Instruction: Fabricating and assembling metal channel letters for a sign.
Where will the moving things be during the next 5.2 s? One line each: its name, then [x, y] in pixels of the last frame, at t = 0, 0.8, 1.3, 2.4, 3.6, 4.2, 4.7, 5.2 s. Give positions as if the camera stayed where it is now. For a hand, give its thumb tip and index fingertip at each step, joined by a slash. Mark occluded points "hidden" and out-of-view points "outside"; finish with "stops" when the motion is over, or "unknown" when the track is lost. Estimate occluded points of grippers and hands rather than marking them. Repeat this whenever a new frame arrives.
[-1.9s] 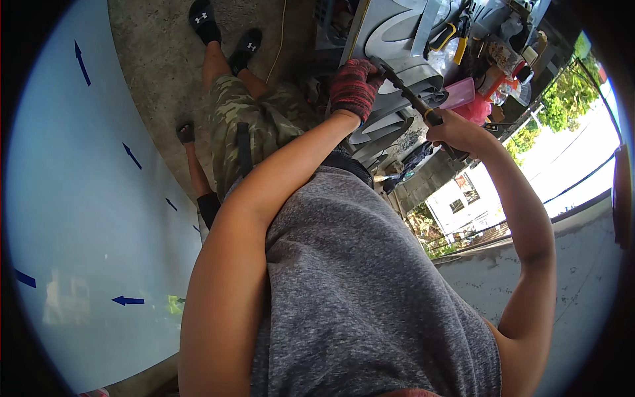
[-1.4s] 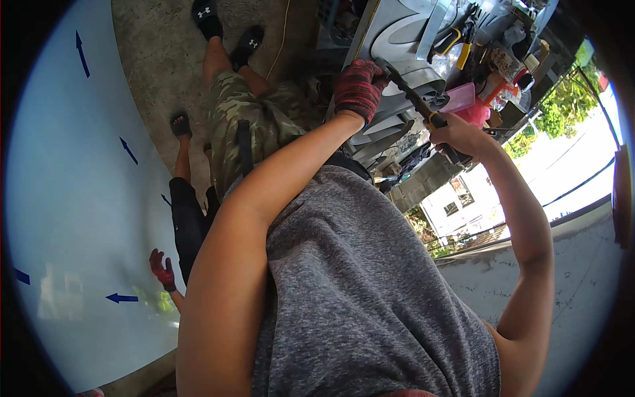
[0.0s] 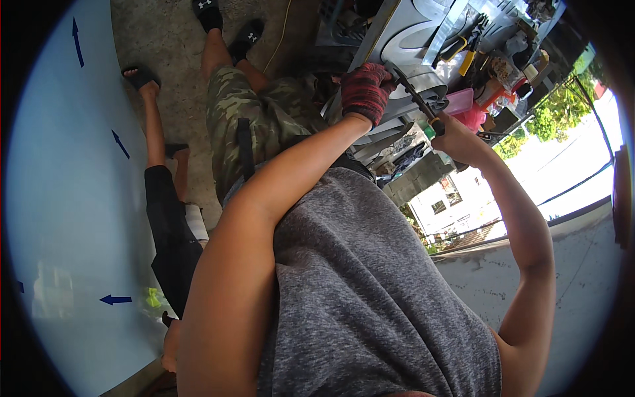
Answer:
right hand: [435, 143]/[437, 126] [438, 143]/[437, 123] [437, 146]/[436, 133] [437, 135]/[441, 124] [437, 127]/[439, 115] stops

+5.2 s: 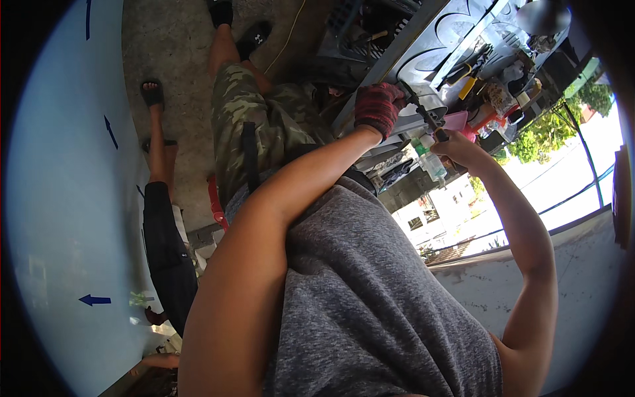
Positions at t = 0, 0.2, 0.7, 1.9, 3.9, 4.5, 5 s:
worn tin snips with black and yellow handles: [422, 110] [422, 110] [421, 111] [424, 109] [468, 142] [490, 4] [485, 10]
left hand: [405, 103]/[402, 95] [405, 104]/[402, 96] [403, 104]/[401, 96] [405, 103]/[403, 94] [443, 132]/[442, 124] outside [505, 14]/outside
right hand: [435, 149]/[434, 145] [436, 149]/[438, 151] [436, 147]/[443, 148] [443, 142]/[445, 139] [430, 171]/[441, 135] [437, 123]/[442, 116] [432, 125]/[435, 115]

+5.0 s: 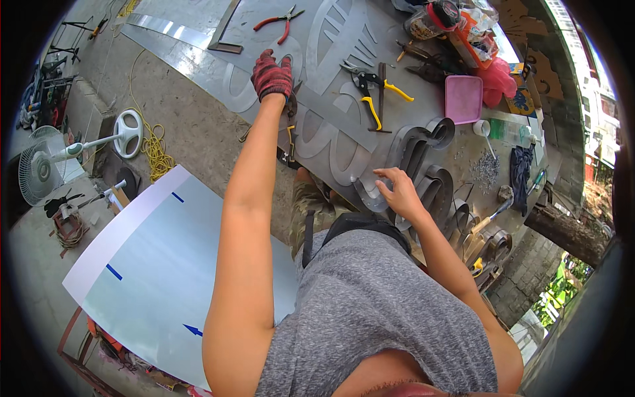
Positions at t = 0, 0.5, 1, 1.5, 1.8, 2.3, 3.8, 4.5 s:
red-handled needle-nose pliers: [282, 21] [282, 21] [326, 80] [387, 185] [395, 192] [392, 198] [364, 171] hidden
left hand: [291, 60]/[269, 51] [284, 27]/[280, 32] [341, 110]/[345, 106] [392, 217]/[394, 203] [417, 315]/[426, 306] [370, 307]/[372, 305] [380, 183]/[375, 186] [379, 185]/[374, 187]
right hand: [380, 184]/[378, 172] [403, 200]/[403, 191] [386, 158]/[391, 136] [388, 192]/[366, 184] [401, 198]/[382, 184] [389, 209]/[397, 218] [369, 167]/[374, 164] [367, 174]/[371, 169]

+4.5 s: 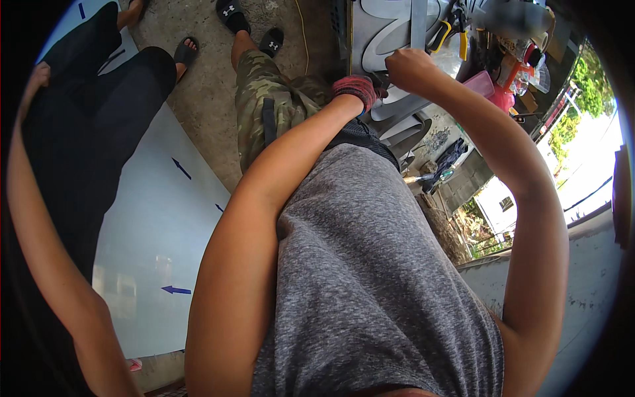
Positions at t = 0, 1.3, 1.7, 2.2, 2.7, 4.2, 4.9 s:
red-handled needle-nose pliers: hidden [393, 75] [388, 73] [382, 72] [376, 70] hidden hidden
left hand: [386, 94]/[367, 91] [383, 92]/[365, 88] [366, 89]/[362, 91] [364, 88]/[353, 82] [362, 80]/[352, 77] [378, 85]/[363, 80] [375, 84]/[364, 80]
right hand: [393, 77]/[399, 76] [395, 87]/[403, 93] [377, 85]/[384, 80] [368, 83]/[375, 76] [379, 73]/[386, 72] [387, 76]/[390, 73] [383, 79]/[387, 76]

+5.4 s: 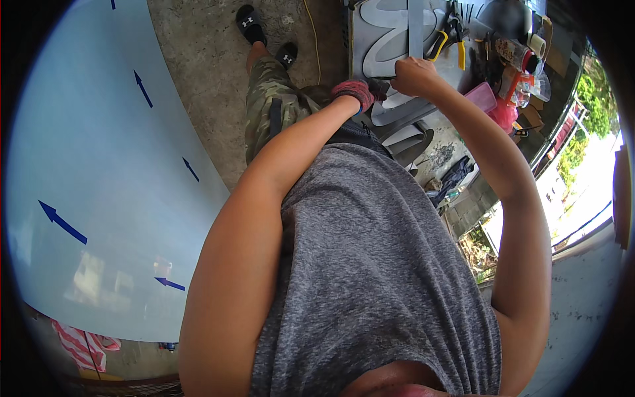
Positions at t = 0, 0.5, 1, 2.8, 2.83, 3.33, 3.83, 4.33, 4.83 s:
red-handled needle-nose pliers: [393, 79] [387, 78] [382, 77] [409, 75] [404, 76] [389, 77] [384, 76] stops
right hand: [398, 82]/[406, 79] [387, 86]/[392, 84] [386, 82]/[391, 83] [416, 77]/[425, 85] [406, 75]/[418, 83] [392, 80]/[405, 85] [390, 77]/[393, 72] [390, 73]/[406, 78] [389, 76]/[401, 75]

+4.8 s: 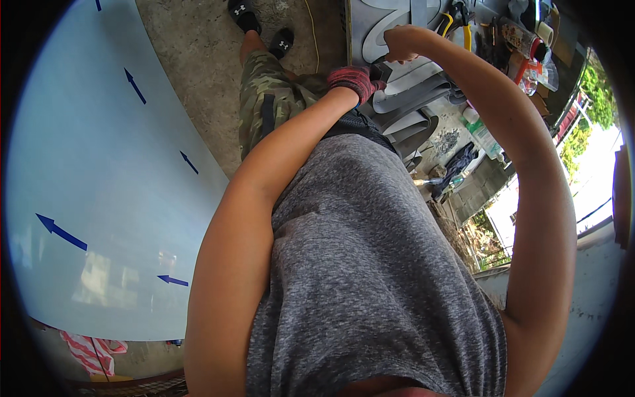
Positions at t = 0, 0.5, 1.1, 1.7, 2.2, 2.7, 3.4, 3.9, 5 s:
red-handled needle-nose pliers: [385, 58] [386, 57] [433, 94] [420, 119] [420, 120] [402, 132] [394, 157] [410, 153] [443, 121]
right hand: [390, 61]/[403, 60] [392, 59]/[409, 62] [431, 103]/[432, 100] [416, 128]/[420, 119] [415, 127]/[420, 119] [397, 137]/[403, 132] [387, 161]/[393, 158] [404, 157]/[410, 154] [438, 120]/[445, 123]

